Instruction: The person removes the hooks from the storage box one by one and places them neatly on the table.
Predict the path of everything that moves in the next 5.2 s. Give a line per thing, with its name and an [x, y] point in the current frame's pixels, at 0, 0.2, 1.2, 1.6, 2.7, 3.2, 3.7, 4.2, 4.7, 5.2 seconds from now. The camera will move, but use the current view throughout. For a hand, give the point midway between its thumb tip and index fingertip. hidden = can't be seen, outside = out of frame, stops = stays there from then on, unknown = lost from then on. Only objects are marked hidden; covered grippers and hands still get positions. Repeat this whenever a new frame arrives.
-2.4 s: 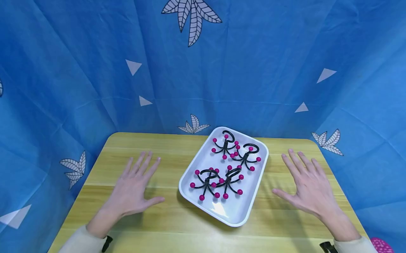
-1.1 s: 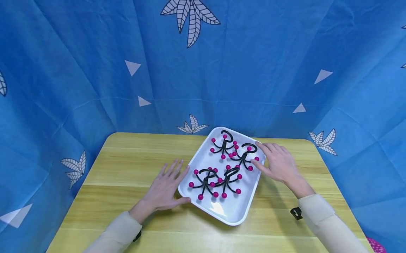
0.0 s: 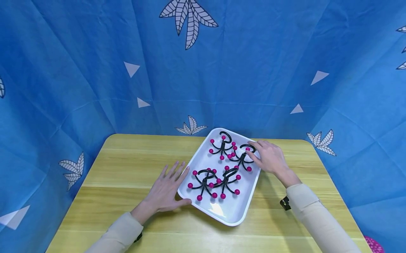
black hook with pink ball tips: [242, 157] [243, 157] [245, 156] [247, 152] [273, 149] [282, 151] [283, 154] stops
right hand: [248, 147] [248, 147] [252, 145] [255, 143] [283, 140] [293, 142] [293, 145] [291, 147] stops

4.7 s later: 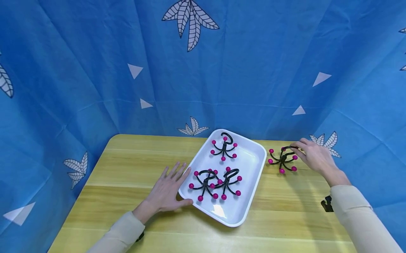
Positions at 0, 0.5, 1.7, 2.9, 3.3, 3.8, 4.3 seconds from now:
right hand: [291, 148] [292, 147] [280, 149] [246, 165] [239, 168] [233, 171] [231, 174]

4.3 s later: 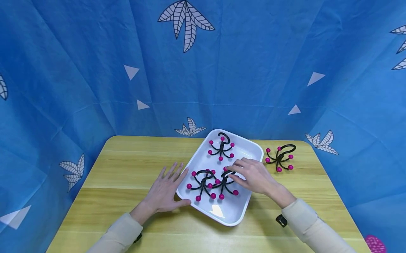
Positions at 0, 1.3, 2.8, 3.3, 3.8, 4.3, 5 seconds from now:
black hook with pink ball tips: [224, 181] [228, 181] [256, 171] [273, 172] [286, 172] [297, 171] [310, 168]
right hand: [229, 173] [233, 173] [267, 163] [286, 163] [298, 165] [308, 165] [318, 159]

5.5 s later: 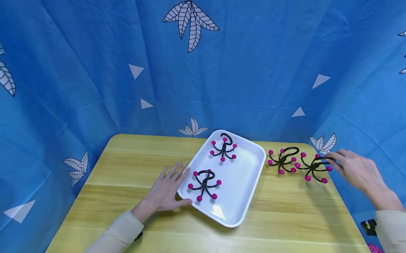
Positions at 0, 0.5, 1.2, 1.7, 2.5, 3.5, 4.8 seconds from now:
right hand: [326, 160] [322, 155] [320, 153] [320, 152] [315, 148] [271, 142] [230, 136]

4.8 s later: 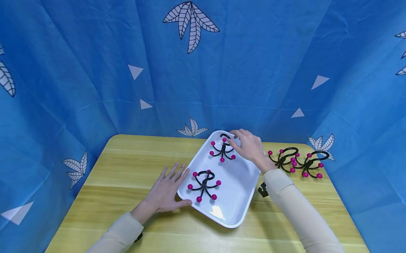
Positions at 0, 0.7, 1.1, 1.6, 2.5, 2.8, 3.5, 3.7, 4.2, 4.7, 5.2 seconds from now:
black hook with pink ball tips: [223, 148] [223, 148] [224, 151] [226, 153] [234, 156] [240, 158] [257, 163] [263, 165] [275, 173] [285, 181] [286, 186]
right hand: [230, 137] [227, 138] [228, 139] [230, 140] [242, 144] [248, 146] [268, 153] [274, 154] [288, 161] [297, 170] [297, 176]

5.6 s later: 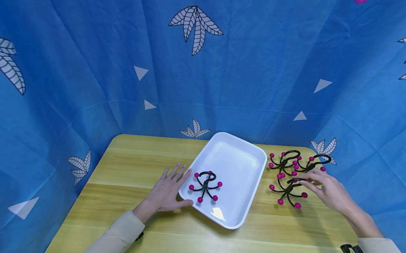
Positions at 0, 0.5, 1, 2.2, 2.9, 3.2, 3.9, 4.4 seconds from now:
right hand: [299, 179] [300, 179] [299, 175] [246, 170] [220, 171] [214, 172] [208, 174] [207, 175]

